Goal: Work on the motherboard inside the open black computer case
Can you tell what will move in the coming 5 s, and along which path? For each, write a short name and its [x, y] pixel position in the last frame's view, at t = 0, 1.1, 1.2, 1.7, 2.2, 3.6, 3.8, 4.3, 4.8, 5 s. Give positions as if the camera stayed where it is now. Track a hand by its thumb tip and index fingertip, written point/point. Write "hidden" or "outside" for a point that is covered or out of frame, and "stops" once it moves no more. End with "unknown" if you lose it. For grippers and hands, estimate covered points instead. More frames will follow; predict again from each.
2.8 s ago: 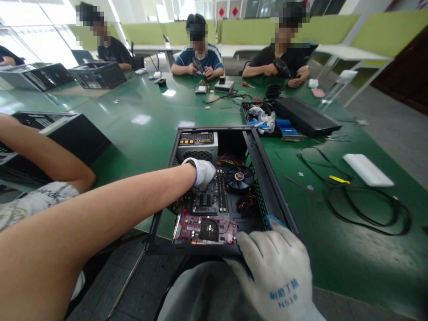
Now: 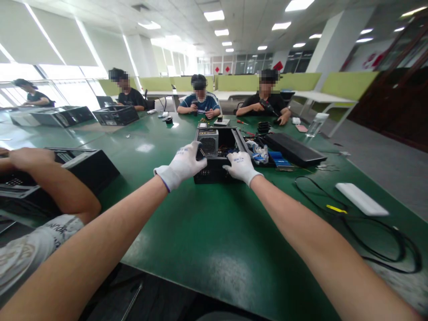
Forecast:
open black computer case: [219, 157] [227, 230] stops
left hand: [207, 158]/[204, 148] [213, 223]/[215, 210] [210, 222]/[212, 209] [209, 222]/[212, 210] [207, 220]/[212, 211] [209, 222]/[213, 210] [210, 221]/[214, 210] [209, 224]/[214, 211] stops
right hand: [226, 166]/[229, 158] [245, 308]/[248, 290] [246, 309]/[248, 289] [245, 305]/[247, 287] stops

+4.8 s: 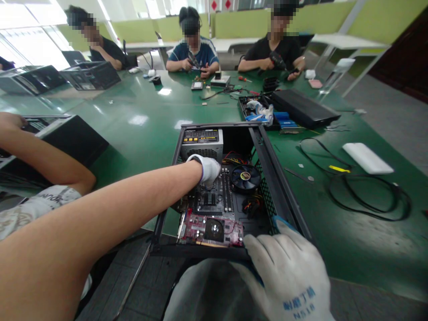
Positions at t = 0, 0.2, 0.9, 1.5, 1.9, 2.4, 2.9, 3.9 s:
open black computer case: [226, 189] [226, 189] [226, 190] [218, 152] [215, 108] [218, 110] [221, 172] [226, 193]
right hand: [242, 256]/[244, 241] [241, 256]/[244, 240] [242, 258]/[245, 241] [229, 173]/[240, 168] [224, 119]/[228, 111] [220, 126]/[224, 117] [232, 212]/[236, 204] [245, 259]/[242, 244]

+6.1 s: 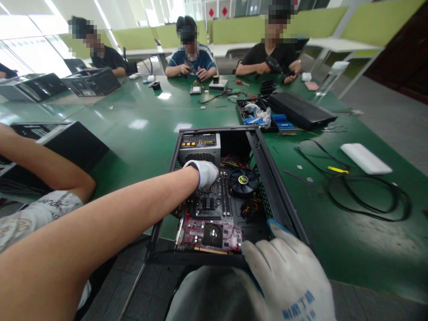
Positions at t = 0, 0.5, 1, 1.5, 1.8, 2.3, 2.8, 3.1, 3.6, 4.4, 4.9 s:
open black computer case: [224, 195] [223, 195] [224, 195] [223, 194] [217, 167] [212, 117] [212, 111] [216, 124] [218, 188] [223, 198] [223, 198]
left hand: [206, 191]/[210, 181] [207, 195]/[213, 184] [208, 193]/[212, 184] [215, 189]/[213, 176] [218, 147]/[212, 140] [202, 111]/[199, 109] [197, 116]/[193, 112] [204, 115]/[201, 108] [211, 177]/[211, 165] [205, 192]/[212, 184] [205, 191]/[210, 183]
right hand: [244, 261]/[241, 247] [244, 262]/[242, 249] [243, 261]/[241, 248] [238, 259]/[245, 246] [228, 202]/[243, 197] [220, 125]/[225, 117] [221, 120]/[224, 112] [219, 140]/[225, 132] [236, 241]/[238, 233] [247, 269]/[239, 255] [248, 267]/[239, 256]

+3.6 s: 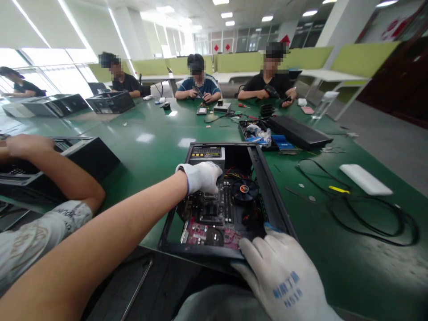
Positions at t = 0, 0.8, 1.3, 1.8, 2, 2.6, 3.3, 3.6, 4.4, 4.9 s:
open black computer case: [224, 203] [228, 213] stops
left hand: [216, 192]/[217, 181] [210, 207]/[216, 199] [210, 206]/[215, 198] [210, 207]/[214, 198] stops
right hand: [241, 256]/[243, 248] [253, 286]/[245, 271] [254, 284]/[245, 272] [251, 283]/[245, 271] [253, 284]/[247, 272] [252, 288]/[247, 273] [251, 288]/[246, 271] [250, 286]/[246, 270] [247, 286]/[246, 273] [246, 286]/[246, 273]

